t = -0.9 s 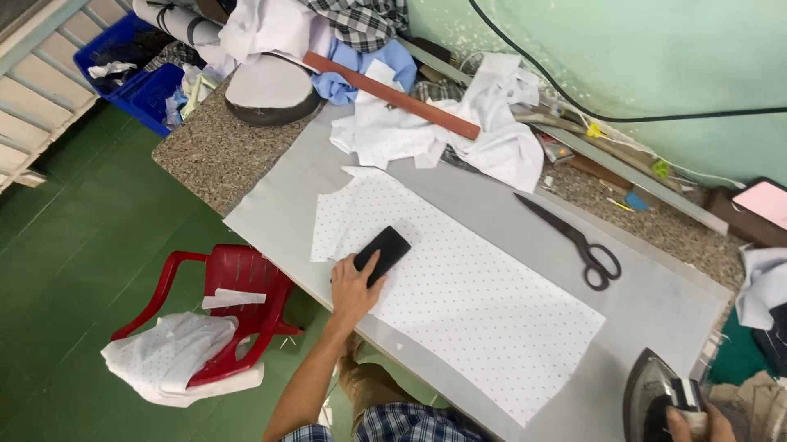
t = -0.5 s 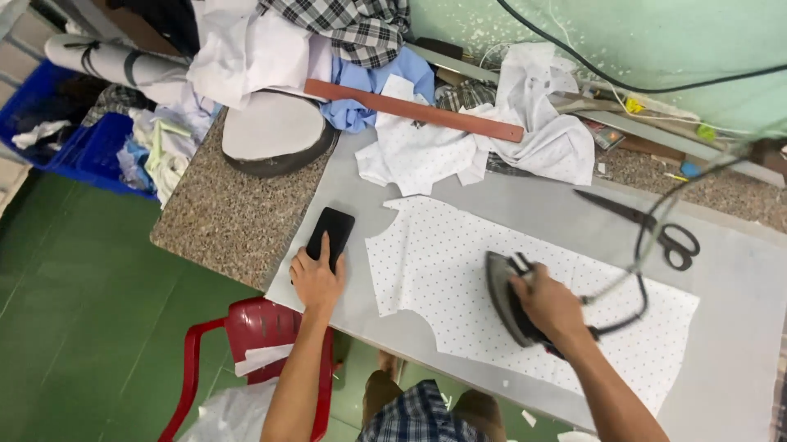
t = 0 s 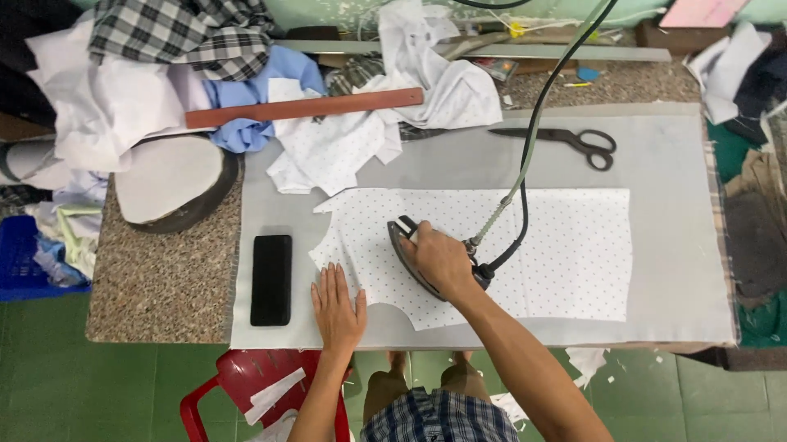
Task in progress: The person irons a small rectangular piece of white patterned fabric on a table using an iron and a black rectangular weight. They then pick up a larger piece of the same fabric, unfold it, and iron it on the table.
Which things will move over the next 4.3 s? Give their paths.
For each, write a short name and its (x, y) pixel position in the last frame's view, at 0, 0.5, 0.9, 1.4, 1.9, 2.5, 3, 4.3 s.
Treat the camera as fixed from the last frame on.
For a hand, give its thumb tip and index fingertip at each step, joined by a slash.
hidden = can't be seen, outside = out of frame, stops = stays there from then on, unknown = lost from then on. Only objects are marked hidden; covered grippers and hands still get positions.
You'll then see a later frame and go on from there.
black rectangular weight: (271, 280) (271, 280) (266, 278) (212, 398) (283, 298) (374, 244) (375, 242) (237, 293)
steam iron: (430, 259) (576, 262) (527, 270) (316, 270) (346, 274) (528, 228) (549, 224) (385, 296)
left hand: (360, 290)/(339, 266) (338, 281)/(306, 257) (285, 281)/(257, 264) (186, 412)/(225, 370) (296, 311)/(276, 287) (394, 250)/(376, 226) (395, 248)/(378, 226) (260, 286)/(231, 275)
right hand: (404, 240)/(425, 242) (567, 237)/(588, 245) (510, 252)/(534, 256) (284, 256)/(312, 249) (317, 265)/(342, 259) (506, 222)/(521, 214) (525, 218)/(541, 211) (361, 312)/(376, 288)

